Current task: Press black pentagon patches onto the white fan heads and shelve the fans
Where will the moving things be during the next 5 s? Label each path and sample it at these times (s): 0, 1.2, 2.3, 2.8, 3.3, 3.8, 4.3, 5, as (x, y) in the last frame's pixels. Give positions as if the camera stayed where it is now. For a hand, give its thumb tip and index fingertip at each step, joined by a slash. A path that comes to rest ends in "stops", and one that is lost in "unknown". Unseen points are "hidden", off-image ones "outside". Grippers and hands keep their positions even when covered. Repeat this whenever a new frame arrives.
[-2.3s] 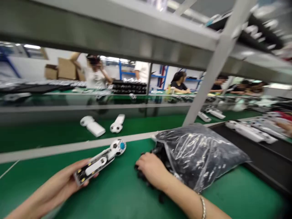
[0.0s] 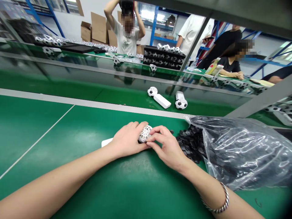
white handheld fan with soccer-ball head: (139, 136) (137, 130) hidden (140, 128) (141, 129) (143, 130) stops
left hand: (152, 144)/(149, 126) (135, 132)/(151, 123) unknown
right hand: (150, 142)/(148, 143) (163, 141)/(163, 140) (166, 136)/(162, 132) (158, 141)/(155, 141) (152, 142)/(155, 131) (160, 131)/(159, 127) (171, 132)/(171, 131) (161, 139)/(157, 139)

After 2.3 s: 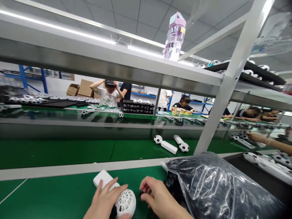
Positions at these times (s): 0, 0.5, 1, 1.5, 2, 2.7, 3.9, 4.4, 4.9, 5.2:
white handheld fan with soccer-ball head: hidden (116, 193) (117, 194) (119, 196) (122, 193) (121, 195) (124, 194) (120, 194) (128, 190) (132, 199)
right hand: (146, 195)/(141, 191) (135, 208)/(131, 210) (130, 212)/(133, 192) (138, 191)/(138, 184) (153, 187)/(152, 186) (139, 203)/(135, 205) (133, 209)/(138, 204) (154, 199)/(154, 205) (152, 202)/(154, 209) (137, 209)/(135, 212)

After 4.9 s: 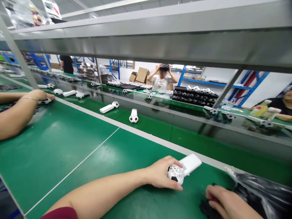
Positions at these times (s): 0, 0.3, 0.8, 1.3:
white handheld fan with soccer-ball head: (183, 169) (188, 179) (190, 181) (191, 180)
left hand: (178, 193)/(183, 167) (179, 197)/(188, 178) (175, 192)/(189, 181) (182, 194)/(188, 183)
right hand: (208, 196)/(209, 204) (194, 190)/(192, 192) (188, 194)/(185, 194) (184, 191)/(187, 193)

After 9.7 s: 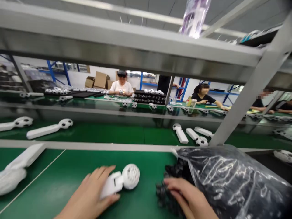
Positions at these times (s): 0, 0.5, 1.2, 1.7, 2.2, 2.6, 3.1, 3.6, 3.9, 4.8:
white handheld fan with soccer-ball head: (120, 181) (131, 184) (135, 190) (134, 191) (130, 174) (132, 178) (135, 184) (135, 185) (135, 185) (139, 181)
left hand: (119, 190)/(118, 167) (138, 197)/(136, 166) (147, 204)/(147, 175) (137, 198)/(143, 175) (124, 178)/(140, 165) (145, 202)/(145, 170) (148, 213)/(150, 179) (150, 212)/(149, 179) (148, 209)/(150, 179) (144, 211)/(151, 183)
right hand: (175, 193)/(167, 191) (160, 190)/(158, 190) (149, 201)/(150, 194) (157, 184)/(156, 174) (160, 186)/(158, 184) (162, 183)/(156, 178) (159, 198)/(152, 196) (153, 205)/(148, 197) (150, 205)/(147, 180) (160, 195)/(157, 193)

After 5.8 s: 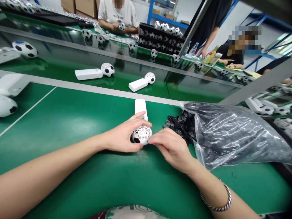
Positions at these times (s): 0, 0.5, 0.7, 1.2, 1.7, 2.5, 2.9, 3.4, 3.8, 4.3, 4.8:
white handheld fan with soccer-ball head: (141, 124) (142, 125) (142, 125) (142, 125) (142, 124) (149, 123) (151, 126) (152, 125) (151, 125) stops
left hand: (140, 145)/(153, 129) (146, 146)/(153, 132) (147, 150)/(153, 133) (148, 147)/(153, 133) (146, 148)/(152, 132) (138, 138)/(148, 124) (141, 138)/(148, 124) (140, 138)/(148, 124) (144, 140)/(149, 125) (147, 138)/(148, 125) (144, 136)/(147, 125)
right hand: (156, 141)/(149, 143) (150, 142)/(152, 138) (148, 142)/(152, 136) (147, 140)/(151, 134) (150, 140)/(154, 136) (163, 143)/(160, 140) (157, 140)/(154, 140) (155, 137)/(152, 137) (146, 134)/(142, 136) (145, 131)/(146, 130) (143, 132)/(150, 127)

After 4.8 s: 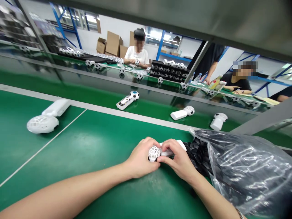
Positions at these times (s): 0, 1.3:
white handheld fan with soccer-ball head: (162, 150) (122, 100)
white handheld fan with soccer-ball head: (49, 116) (53, 109)
left hand: (158, 162)/(161, 150) (73, 116)/(69, 106)
right hand: (158, 157)/(164, 153) (177, 168)/(171, 164)

